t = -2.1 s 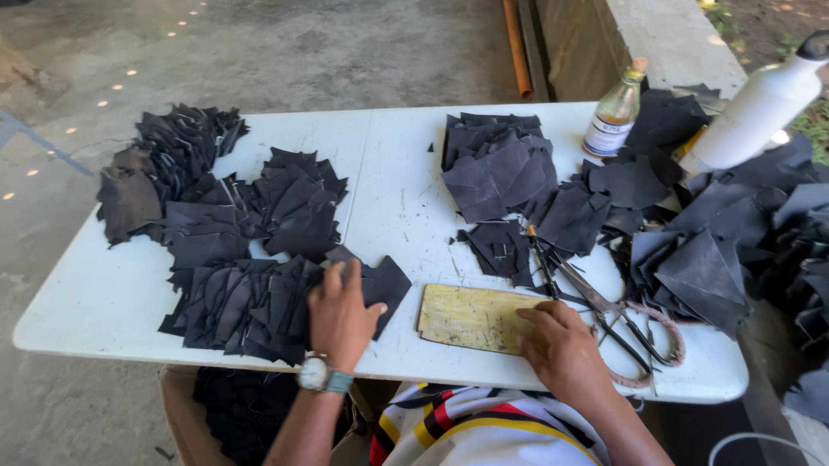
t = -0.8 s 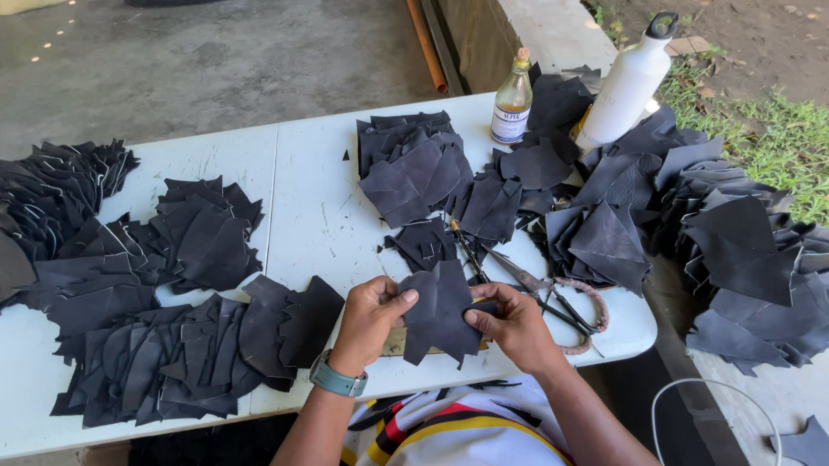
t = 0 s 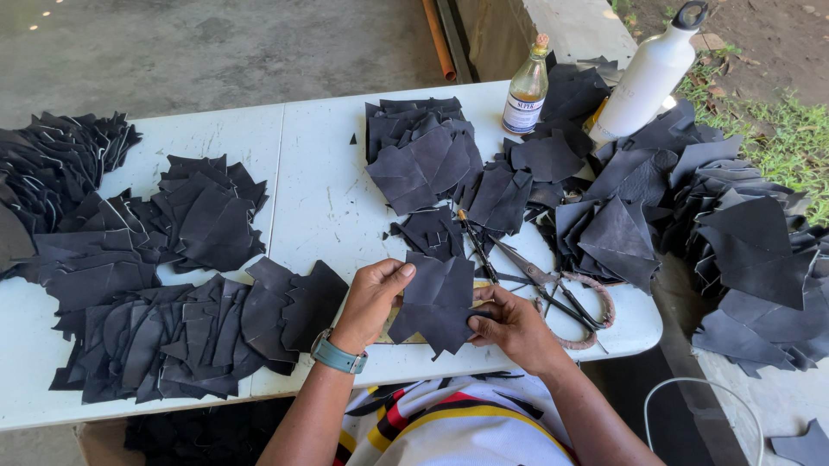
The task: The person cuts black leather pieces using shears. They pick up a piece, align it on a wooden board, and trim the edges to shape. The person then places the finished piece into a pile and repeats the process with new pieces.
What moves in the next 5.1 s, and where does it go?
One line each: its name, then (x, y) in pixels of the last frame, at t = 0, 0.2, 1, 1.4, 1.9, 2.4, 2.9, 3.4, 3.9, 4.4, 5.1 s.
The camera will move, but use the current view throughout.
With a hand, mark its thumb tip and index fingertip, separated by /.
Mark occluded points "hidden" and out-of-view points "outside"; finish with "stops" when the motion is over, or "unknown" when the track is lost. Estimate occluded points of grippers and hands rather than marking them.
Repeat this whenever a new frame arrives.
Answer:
black leather piece: (435, 303) (435, 301) (464, 316) (431, 295) (434, 295) (459, 299) (491, 312) (472, 300) (422, 298) (422, 286) (425, 263)
shears with wrapped handles: (549, 282) (549, 282) (549, 282) (547, 284) (566, 289) (575, 351) (560, 350) (565, 321) (503, 291) (507, 288) (517, 284)
left hand: (410, 268)/(412, 287) (409, 267)/(414, 271) (452, 360)/(455, 302) (440, 345)/(429, 285) (421, 341)/(433, 288) (430, 346)/(455, 294) (460, 350)/(493, 307) (471, 347)/(475, 297) (398, 313)/(407, 289) (416, 308)/(409, 277) (452, 311)/(435, 274)
right hand: (473, 320)/(468, 303) (473, 318)/(469, 300) (454, 284)/(441, 250) (548, 279)/(556, 260) (585, 332)/(593, 300) (542, 361)/(552, 363) (527, 360)/(541, 376) (530, 331)/(542, 352) (465, 331)/(483, 317) (468, 319)/(482, 308) (475, 308)/(489, 303)

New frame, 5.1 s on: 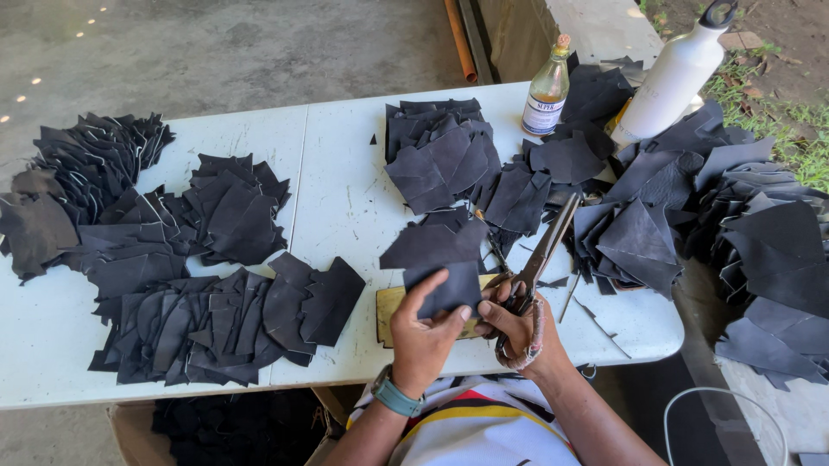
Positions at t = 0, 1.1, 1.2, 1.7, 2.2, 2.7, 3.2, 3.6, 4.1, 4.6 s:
black leather piece: (438, 259) (418, 213) (433, 224) (446, 241) (456, 258) (443, 264) (397, 287) stops
shears with wrapped handles: (528, 281) (482, 309) (491, 308) (499, 304) (506, 296) (527, 293) (586, 287) stops
left hand: (463, 306)/(447, 271) (453, 263)/(432, 222) (461, 275)/(441, 235) (474, 291)/(458, 251) (484, 309)/(468, 269) (471, 310)/(454, 271) (420, 322)/(405, 290) (425, 323)/(409, 291) stops
right hand: (487, 305)/(501, 301) (461, 324)/(478, 336) (467, 318)/(476, 325) (470, 314)/(474, 319) (483, 318)/(476, 307) (500, 296)/(506, 318) (587, 306)/(610, 279) (458, 258)/(472, 236) (438, 246)/(449, 238) (561, 275)/(554, 271)

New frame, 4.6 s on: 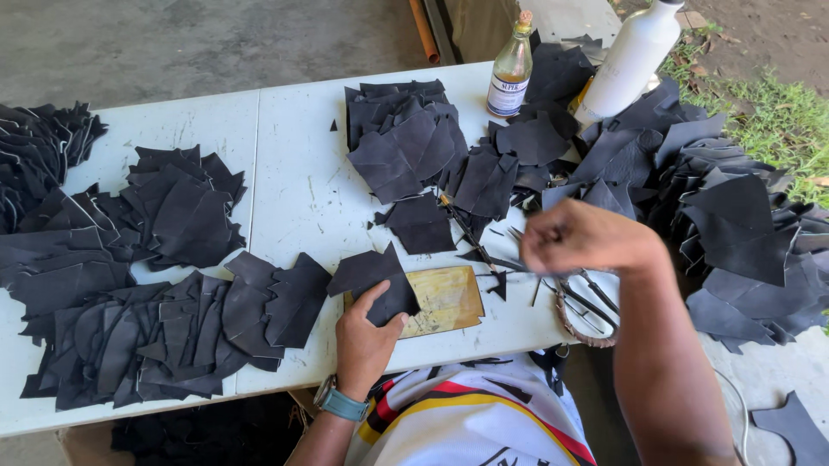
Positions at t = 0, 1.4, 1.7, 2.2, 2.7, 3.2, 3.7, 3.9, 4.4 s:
shears with wrapped handles: (565, 282) (565, 282) (565, 282) (565, 282) (565, 282) (565, 282) (582, 268) (571, 278) (616, 227)
bunch of black leather trimmings: (497, 272) (497, 272) (504, 257) (499, 308) (499, 308) (489, 321) hidden hidden hidden
right hand: (539, 263)/(531, 260) (509, 195)/(504, 203) (507, 233)/(500, 230) (548, 307)/(536, 315) (547, 288)/(541, 283) (483, 310)/(487, 298) (566, 282)/(572, 253) (568, 290)/(564, 265) (605, 235)/(621, 204)

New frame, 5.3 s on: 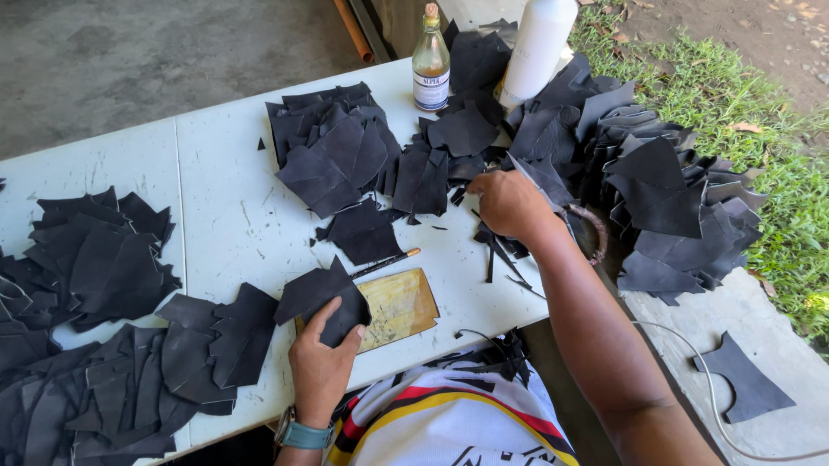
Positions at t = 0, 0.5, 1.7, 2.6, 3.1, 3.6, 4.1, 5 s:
black leather piece with serrated edge: (364, 233) (364, 233) (364, 233) (364, 233) (364, 233) (364, 233) (355, 238) (417, 285)
right hand: (490, 204)/(469, 195) (470, 218)/(463, 219) (458, 371)/(455, 330) (496, 382)/(479, 363) (533, 373)/(529, 358) (390, 256)/(409, 237) (371, 251)/(385, 215) (421, 267)/(407, 243)

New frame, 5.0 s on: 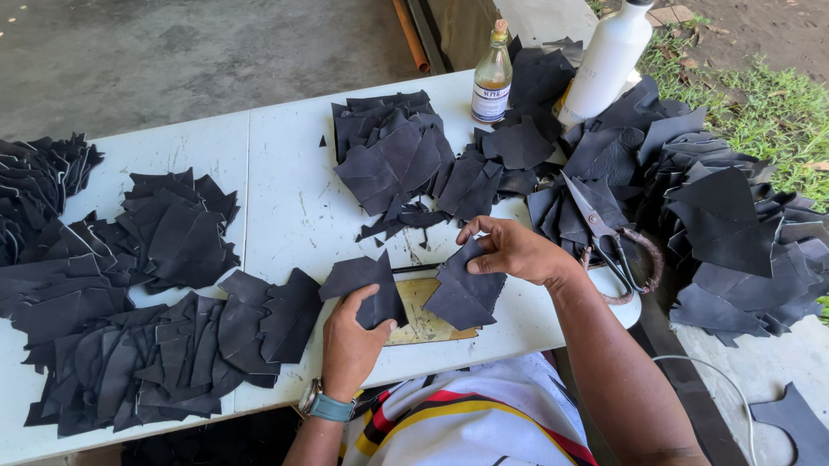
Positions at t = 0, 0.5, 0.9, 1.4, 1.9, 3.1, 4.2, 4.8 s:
black leather piece: (364, 286) (367, 294) (387, 278) (393, 274) (391, 273) (393, 270) (399, 294) (396, 305)
black leather piece with serrated edge: (465, 287) (458, 309) (458, 303) (458, 293) (458, 295) (454, 293) (449, 296) (446, 301)
left hand: (392, 322)/(374, 286) (399, 325)/(375, 291) (432, 320)/(398, 279) (438, 320)/(418, 282) (439, 318)/(417, 287) (437, 324)/(414, 273) (429, 338)/(407, 293) (371, 329)/(364, 295)
right hand: (468, 271)/(457, 247) (443, 279)/(434, 250) (497, 322)/(488, 286) (494, 305)/(484, 292) (496, 308)/(488, 299) (468, 325)/(457, 304) (443, 324)/(442, 281) (434, 340)/(428, 289)

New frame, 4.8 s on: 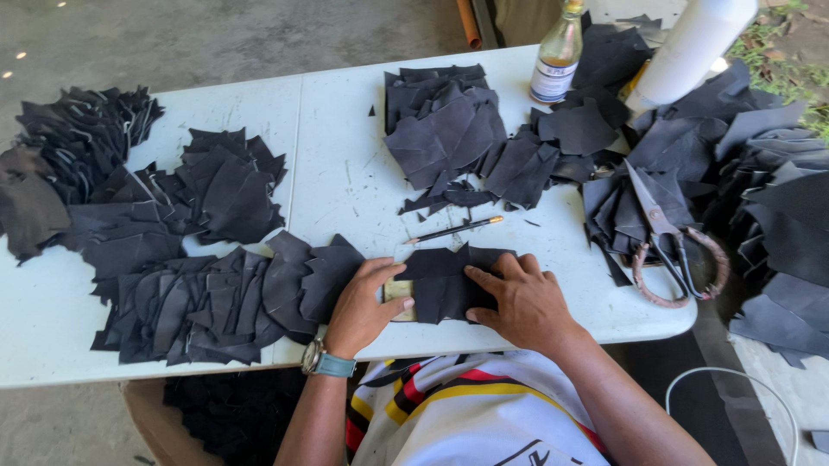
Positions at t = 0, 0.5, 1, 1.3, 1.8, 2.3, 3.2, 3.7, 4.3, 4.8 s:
black pencil with orange end: (455, 230) (455, 230) (455, 230) (455, 230) (455, 230) (455, 230) (547, 256) (501, 222) (485, 225) (494, 264)
left hand: (407, 300)/(402, 266) (421, 299)/(396, 252) (422, 304)/(402, 256) (420, 305)/(404, 256) (419, 302)/(399, 253) (469, 300)/(464, 267) (470, 308)/(461, 276) (469, 311)/(463, 281) (469, 309)/(460, 276) (468, 309)/(458, 267)
right hand: (470, 317)/(468, 265) (468, 312)/(470, 270) (468, 312)/(469, 265) (472, 315)/(472, 267) (473, 316)/(473, 267) (478, 316)/(468, 269) (566, 251)/(565, 237) (486, 250)/(487, 239) (468, 244)/(474, 242) (477, 289)/(480, 279)

